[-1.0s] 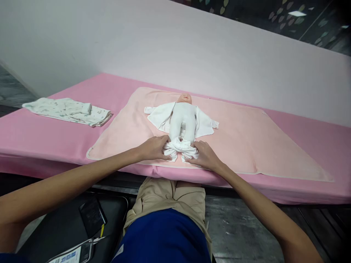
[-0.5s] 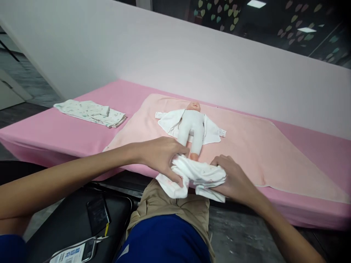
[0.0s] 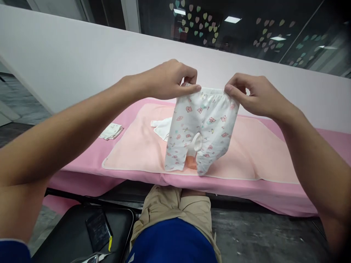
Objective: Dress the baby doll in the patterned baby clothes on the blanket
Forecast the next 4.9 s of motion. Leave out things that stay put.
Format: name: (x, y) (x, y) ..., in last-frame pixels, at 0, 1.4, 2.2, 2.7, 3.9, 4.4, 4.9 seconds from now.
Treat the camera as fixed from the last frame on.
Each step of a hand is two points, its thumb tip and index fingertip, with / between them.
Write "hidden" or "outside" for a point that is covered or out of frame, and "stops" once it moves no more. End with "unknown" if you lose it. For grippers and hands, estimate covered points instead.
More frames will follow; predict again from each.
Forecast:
pink-patterned baby pants: (201, 128) (204, 138) (206, 125) (202, 116) (160, 95) (79, 139) (71, 152)
left hand: (198, 91)/(190, 93) (227, 88)/(226, 90) (219, 76)/(221, 77) (228, 66)/(221, 75) (147, 17)/(135, 41) unknown
right hand: (224, 89)/(227, 95) (229, 97)/(234, 92) (222, 83)/(228, 85) (212, 73)/(223, 75) (168, 145)/(165, 140) (110, 149)/(115, 149) (135, 140)/(138, 140)

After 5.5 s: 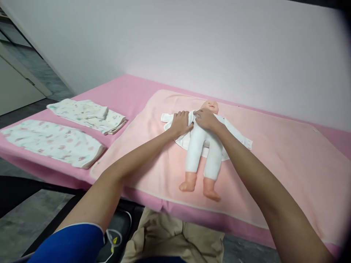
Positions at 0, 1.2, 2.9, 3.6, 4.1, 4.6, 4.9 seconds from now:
pink-patterned baby shirt: (185, 134) (191, 133) (226, 142) (188, 133) stops
baby doll: (206, 141) (208, 140) (204, 137) (223, 134) (318, 158) (319, 160) (326, 161)
left hand: (192, 123)/(188, 116) (190, 113)/(188, 114) (219, 119)/(219, 112) unknown
right hand: (196, 119)/(193, 116) (199, 117)/(200, 111) (237, 135)/(243, 129) (250, 120)/(252, 118) (336, 139)/(336, 138) unknown

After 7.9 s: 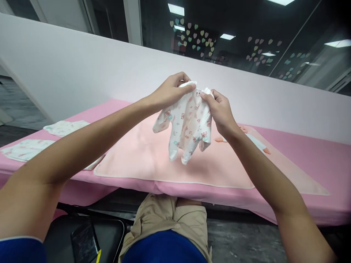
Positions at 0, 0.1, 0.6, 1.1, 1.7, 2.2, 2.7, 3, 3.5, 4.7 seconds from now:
pink-patterned baby shirt: (189, 123) (190, 122) (191, 130) (189, 137) (191, 134) (186, 130) (192, 135) (189, 132) (184, 131) (178, 133)
left hand: (197, 86)/(190, 88) (201, 84)/(194, 88) (199, 82)/(192, 85) (213, 86)/(206, 91) (210, 87)/(205, 78) (210, 89)/(212, 83) (210, 87)/(218, 85) (208, 84)/(217, 82) (201, 84)/(207, 81) (185, 123)/(172, 123)
right hand: (201, 90)/(206, 103) (202, 88)/(206, 102) (215, 92)/(217, 107) (209, 97)/(205, 106) (197, 143)/(194, 127) (191, 134)/(200, 117) (190, 131)/(188, 123) (186, 143)/(182, 128) (186, 158)/(183, 140) (186, 111)/(186, 110)

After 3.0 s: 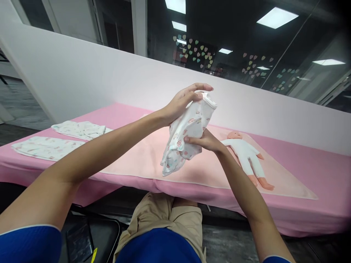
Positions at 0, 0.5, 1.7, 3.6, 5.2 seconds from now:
pink-patterned baby shirt: (186, 133) (182, 132) (177, 134) (70, 147) (84, 158)
left hand: (202, 94)/(209, 92) (197, 94)/(202, 91) (184, 124)/(172, 124) (52, 134)/(31, 140) unknown
right hand: (184, 141)/(180, 130) (183, 156)/(181, 141) (184, 114)/(184, 114) (83, 147)/(90, 149) (149, 212)/(157, 219)

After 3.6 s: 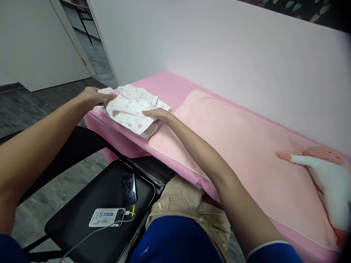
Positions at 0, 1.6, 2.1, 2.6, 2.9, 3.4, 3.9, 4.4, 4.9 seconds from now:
pink-patterned baby shirt: (131, 112) (140, 126) stops
black smartphone: (129, 188) (129, 188) (150, 185) (172, 182) (177, 185) (176, 183) (175, 192) stops
right hand: (140, 114)/(145, 118) (186, 200)/(192, 209) (185, 195)/(190, 205) (166, 192)/(170, 174) (171, 197)/(175, 173) (177, 183)/(178, 170) unknown

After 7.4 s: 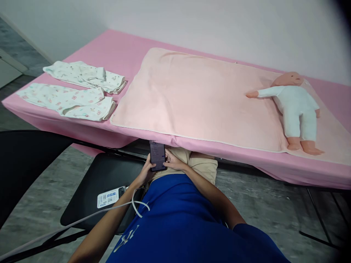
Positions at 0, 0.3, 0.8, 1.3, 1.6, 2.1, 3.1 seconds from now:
right hand: (160, 166)/(158, 149) (161, 166)/(158, 149) (164, 161)/(158, 150) (161, 164)/(158, 148) stops

